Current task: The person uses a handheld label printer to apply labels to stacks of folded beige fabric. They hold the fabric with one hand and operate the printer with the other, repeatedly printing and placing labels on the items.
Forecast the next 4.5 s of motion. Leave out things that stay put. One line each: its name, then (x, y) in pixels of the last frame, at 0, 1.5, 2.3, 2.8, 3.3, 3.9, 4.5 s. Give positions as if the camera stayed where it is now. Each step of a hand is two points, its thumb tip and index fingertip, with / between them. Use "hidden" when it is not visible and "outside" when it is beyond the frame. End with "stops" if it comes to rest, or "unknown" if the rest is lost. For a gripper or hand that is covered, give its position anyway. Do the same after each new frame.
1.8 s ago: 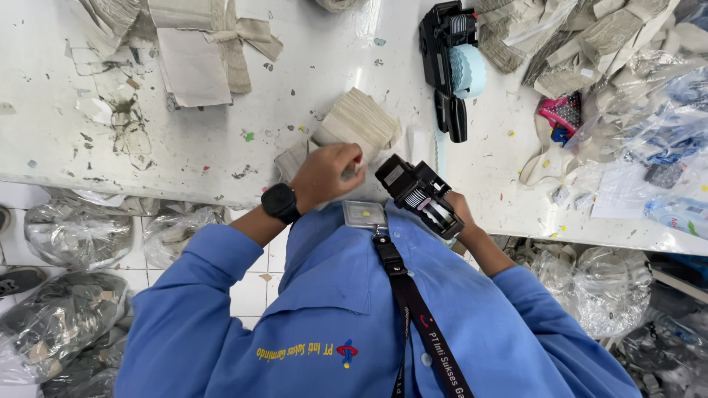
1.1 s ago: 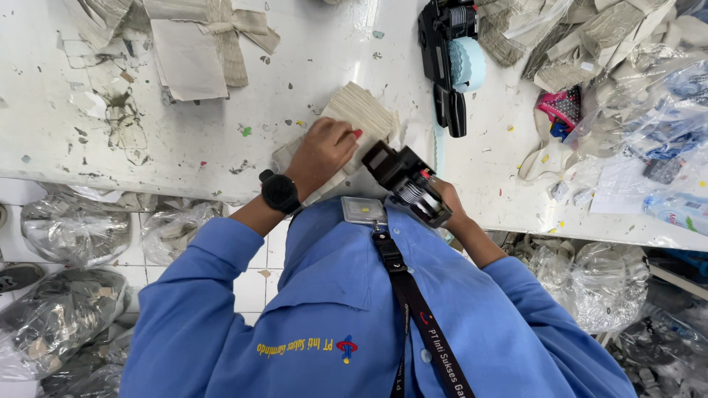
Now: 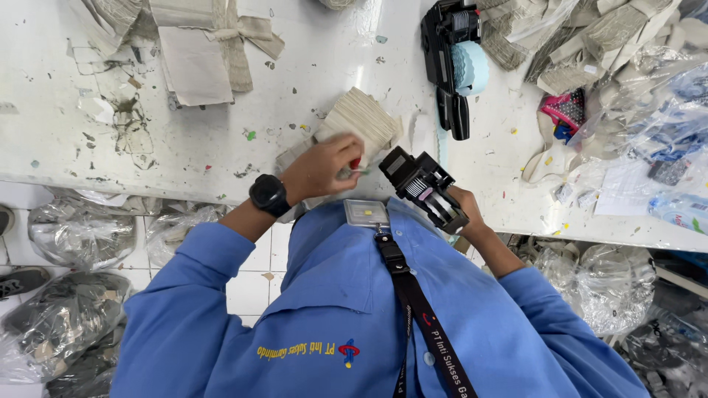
black label gun with green labels: (424, 189) (435, 182) (423, 185) (425, 179) (429, 177) (414, 171) (427, 175)
left hand: (362, 170)/(362, 159) (349, 193)/(360, 182) (357, 142)/(352, 151) (358, 137)/(351, 147) (363, 139)/(353, 148) (363, 142)/(354, 148) (359, 130)/(350, 148)
right hand: (435, 210)/(444, 207) (432, 205)/(443, 205) (432, 209)/(439, 203) (435, 207)/(438, 189) (429, 181)/(442, 188) (420, 195)/(431, 186) (434, 202)/(442, 189)

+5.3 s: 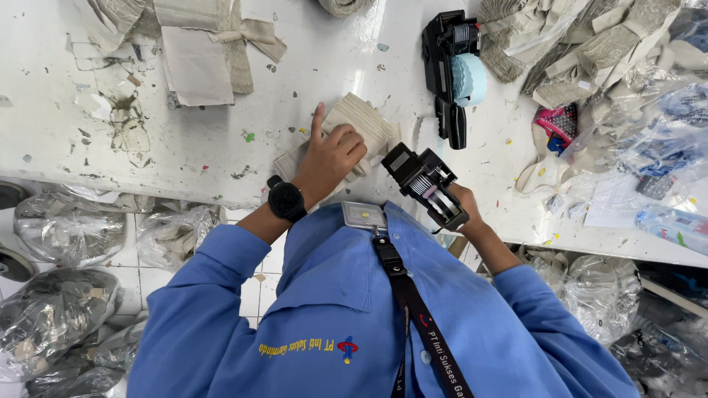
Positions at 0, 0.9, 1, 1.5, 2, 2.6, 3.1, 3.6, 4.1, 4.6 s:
black label gun with green labels: (425, 184) (409, 176) (419, 182) (425, 178) (414, 175) (422, 178) (420, 173) (435, 177) (428, 174) (428, 177)
left hand: (362, 144)/(356, 150) (361, 141)/(357, 146) (356, 144)/(354, 150) (362, 141)/(360, 148) (363, 139)/(358, 142) (365, 144)/(359, 151) (356, 141)/(357, 144) (363, 143)/(361, 146) (360, 134)/(358, 134) (366, 160)/(368, 152)
right hand: (424, 206)/(434, 200) (422, 206)/(424, 191) (429, 213)/(441, 202) (418, 205)/(425, 198) (424, 207)/(430, 192) (418, 199)/(425, 199) (431, 206)/(440, 193) (434, 196)/(441, 196) (434, 211)/(448, 211) (432, 211)/(442, 206)

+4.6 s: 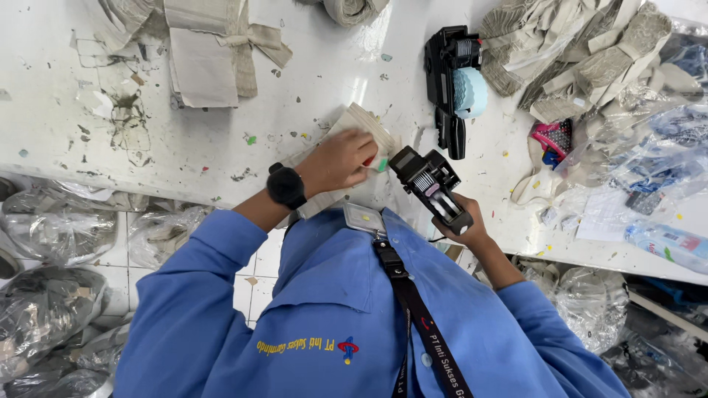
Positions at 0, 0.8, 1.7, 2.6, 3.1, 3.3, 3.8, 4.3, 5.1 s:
black label gun with green labels: (428, 185) (422, 180) (425, 181) (431, 187) (423, 175) (434, 181) (420, 175) (431, 183) (443, 180)
left hand: (368, 167)/(371, 159) (371, 148)/(367, 145) (374, 143)/(367, 149) (372, 140)/(364, 149) (374, 140)/(370, 143) (373, 137)/(365, 145) (371, 139)/(367, 142) (374, 139)/(372, 143) (366, 145)/(376, 136)
right hand: (431, 218)/(441, 214) (432, 221)/(442, 203) (423, 206)/(431, 202) (441, 216)/(448, 206) (423, 203)/(433, 198) (442, 208)/(453, 204) (421, 201)/(431, 200) (444, 213)/(450, 202) (454, 225)/(468, 220)

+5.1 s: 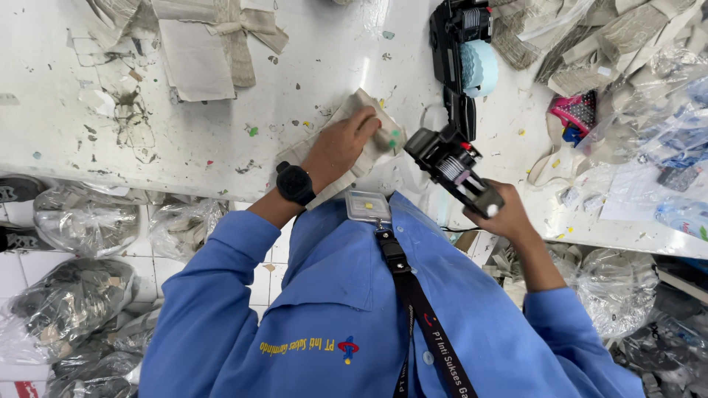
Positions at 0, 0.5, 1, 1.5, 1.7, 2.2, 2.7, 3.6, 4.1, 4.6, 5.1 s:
black label gun with green labels: (450, 167) (575, 308) (626, 386) outside (623, 396) outside (647, 393) (664, 384) (669, 381) (542, 269) (557, 141)
left hand: (366, 134)/(375, 124) (514, 292)/(548, 236) (530, 310)/(560, 284) (532, 328)/(568, 303) (531, 329)/(570, 303) (537, 327)/(572, 302) (540, 324)/(572, 302) (555, 337)/(599, 303) (559, 323)/(593, 300) (484, 292)/(531, 207) (396, 166)/(392, 118)
right hand: (463, 214)/(477, 208) (599, 299)/(576, 243) (617, 324)/(586, 327) (626, 348)/(586, 351) (627, 343)/(588, 362) (625, 348)/(583, 345) (629, 346)/(588, 347) (615, 343)/(621, 321) (633, 353)/(599, 330) (536, 283)/(563, 257) (523, 159)/(575, 162)

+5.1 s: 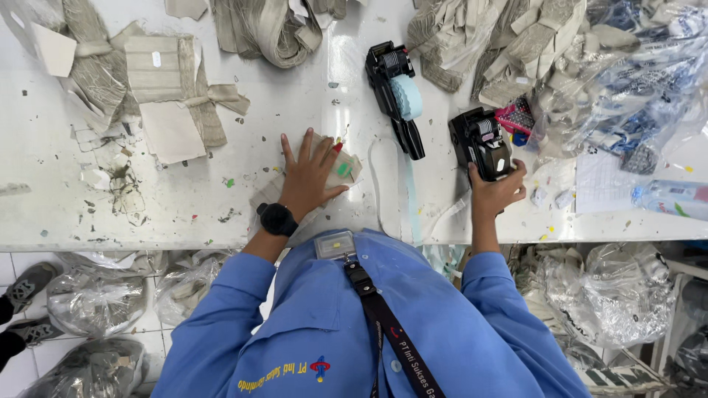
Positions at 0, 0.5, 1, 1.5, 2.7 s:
black label gun with green labels: (482, 144) (479, 130) stops
black label gun with light blue label roll: (395, 97) (412, 118) (465, 200) (477, 240) (470, 260)
left hand: (349, 189)/(337, 149) (358, 162)/(347, 116) (459, 233)/(457, 179) (457, 258)/(464, 223) (454, 287)/(469, 224)
right hand: (471, 167)/(513, 161) (427, 155)/(442, 145) (538, 238)/(497, 216) (527, 276)/(515, 256) (516, 290)/(521, 247)

